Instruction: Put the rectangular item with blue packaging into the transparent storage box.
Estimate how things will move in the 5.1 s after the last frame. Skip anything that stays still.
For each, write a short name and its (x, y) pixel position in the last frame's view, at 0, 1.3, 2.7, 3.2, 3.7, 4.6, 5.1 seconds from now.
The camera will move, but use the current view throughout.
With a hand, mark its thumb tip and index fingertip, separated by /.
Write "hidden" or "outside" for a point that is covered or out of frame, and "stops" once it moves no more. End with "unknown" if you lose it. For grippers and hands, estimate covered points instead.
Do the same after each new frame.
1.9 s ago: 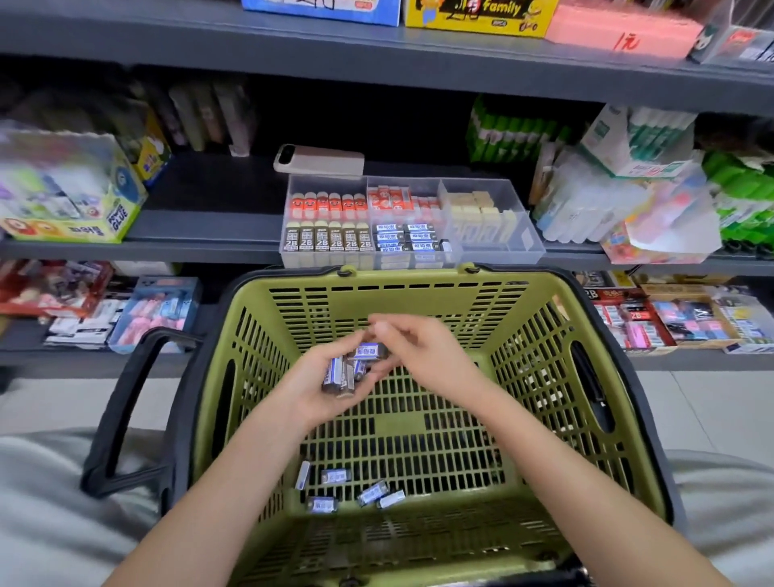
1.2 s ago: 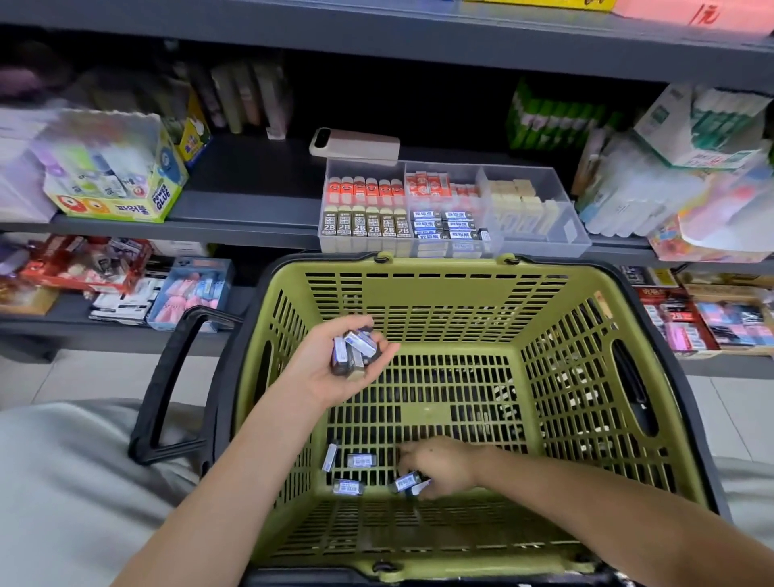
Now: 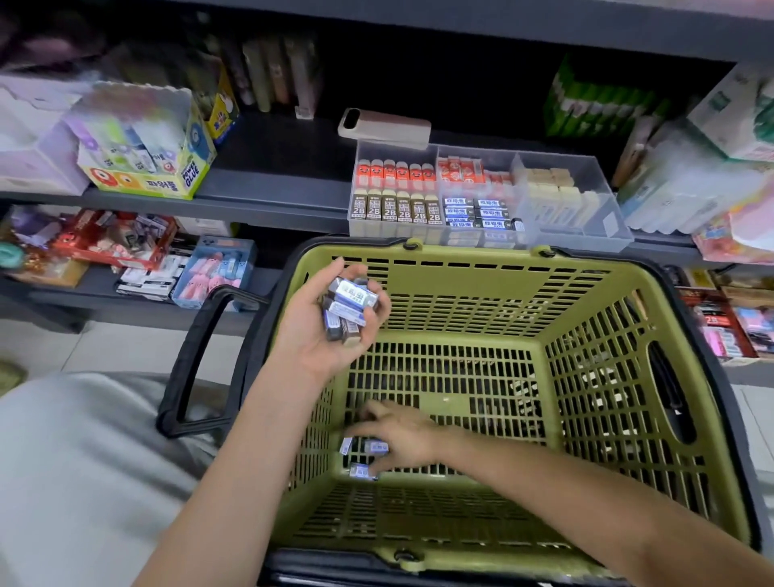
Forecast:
bunch of blue-wrapped erasers: (347, 307) (390, 305) (381, 188) (400, 200) (401, 200) (396, 194) (407, 201)
blue-wrapped eraser: hidden hidden (394, 165) (419, 175) (478, 158) hidden hidden
left hand: (354, 259)/(369, 271) (367, 262)/(394, 275) (389, 143)/(406, 155) (417, 155)/(428, 168) (422, 155)/(435, 173) (412, 150)/(426, 161) (425, 147)/(443, 165)
right hand: (369, 466)/(344, 426) (392, 314)/(390, 275) (452, 192)/(473, 204) (439, 165)/(431, 172) (473, 155)/(478, 158) (404, 187)/(412, 177) (417, 188)/(416, 171)

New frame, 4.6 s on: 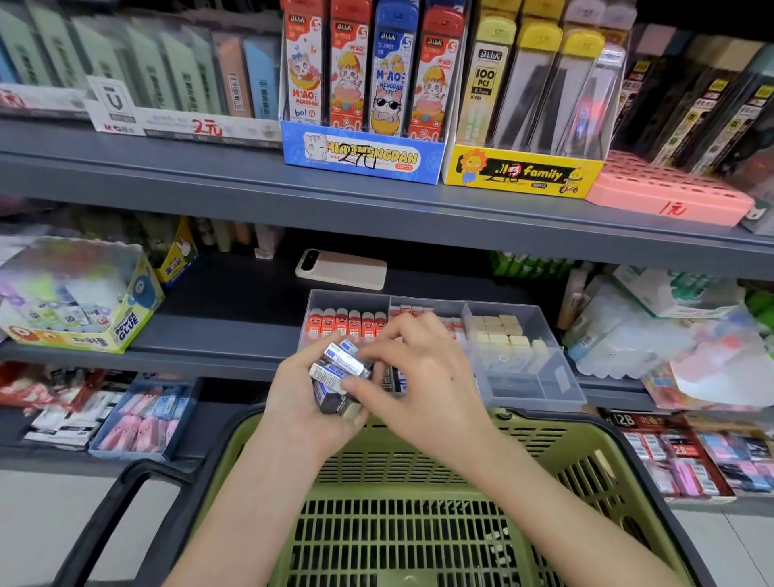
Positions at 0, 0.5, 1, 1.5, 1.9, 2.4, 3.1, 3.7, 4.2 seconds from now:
bunch of blue-wrapped erasers: (336, 378) (347, 386) (329, 374) (323, 380) (322, 377) (328, 382) (376, 390) (332, 389) (335, 392)
blue-wrapped eraser: hidden (352, 367) (454, 352) (446, 364) (431, 342) (410, 348) stops
blue-wrapped eraser: hidden hidden hidden hidden hidden hidden (375, 370) (457, 382) (453, 385)
left hand: (354, 331)/(369, 342) (367, 329)/(385, 348) (347, 324)/(363, 344) (339, 328)/(354, 339) (335, 327)/(351, 339) (344, 331)/(360, 339) (388, 332)/(394, 338) (341, 337)/(347, 347) (345, 347)/(352, 352)
right hand: (343, 375)/(355, 356) (356, 379)/(356, 358) (449, 326)/(445, 332) (442, 366)/(462, 356) (425, 340)/(427, 322) (405, 332)/(410, 322) (383, 359)/(384, 357) (427, 371)/(437, 370) (449, 370)/(444, 371)

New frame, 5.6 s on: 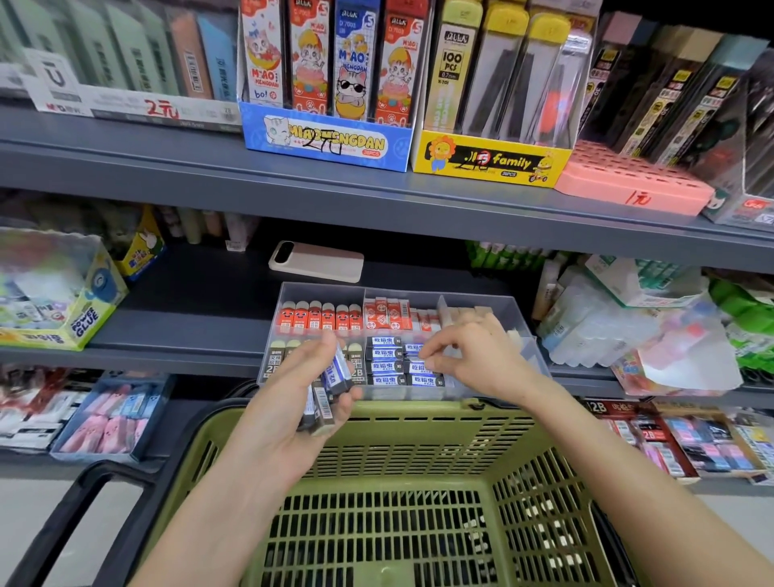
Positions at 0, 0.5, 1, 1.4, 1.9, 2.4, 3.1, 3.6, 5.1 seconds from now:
bunch of blue-wrapped erasers: (325, 390) (339, 394) (351, 396) (381, 398) (321, 391) (324, 393) (351, 399) (317, 396) hidden
blue-wrapped eraser: (337, 368) (362, 362) (385, 353) (410, 341) (417, 351) (423, 353) stops
blue-wrapped eraser: hidden hidden hidden hidden (338, 376) (342, 380) (375, 378) (422, 332) (416, 342)
dark-sleeved 2B eraser: hidden hidden hidden hidden hidden hidden (357, 406) (326, 398) (342, 385)
blue-wrapped eraser: hidden hidden hidden hidden (306, 397) (308, 399) (339, 405) (309, 396) (286, 432)
left hand: (342, 337)/(348, 349) (360, 327)/(365, 343) (377, 327)/(380, 339) (410, 336)/(421, 360) (343, 342)/(367, 353) (348, 346)/(368, 353) (385, 349)/(406, 353) (345, 338)/(363, 350) (301, 363)/(325, 354)
right hand: (421, 352)/(414, 348) (420, 355)/(412, 352) (375, 367)/(382, 341) (403, 339)/(396, 325) (400, 345)/(401, 333) (434, 337)/(421, 332) (366, 376)/(359, 350) (422, 339)/(425, 320) (349, 403)/(352, 395)

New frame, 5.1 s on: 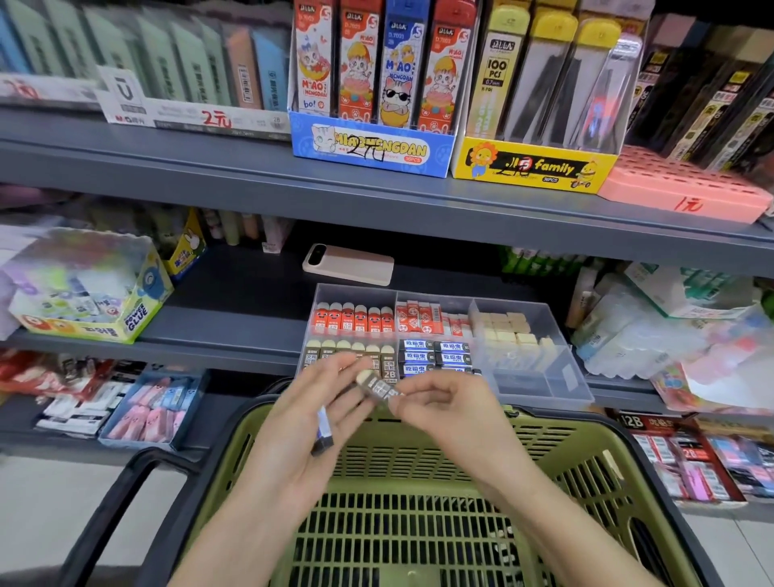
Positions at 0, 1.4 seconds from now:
blue-wrapped eraser: (323, 430) (360, 373)
left hand: (338, 363)/(360, 355) (345, 347)/(363, 342)
right hand: (384, 404)/(387, 397) (355, 392)/(359, 361)

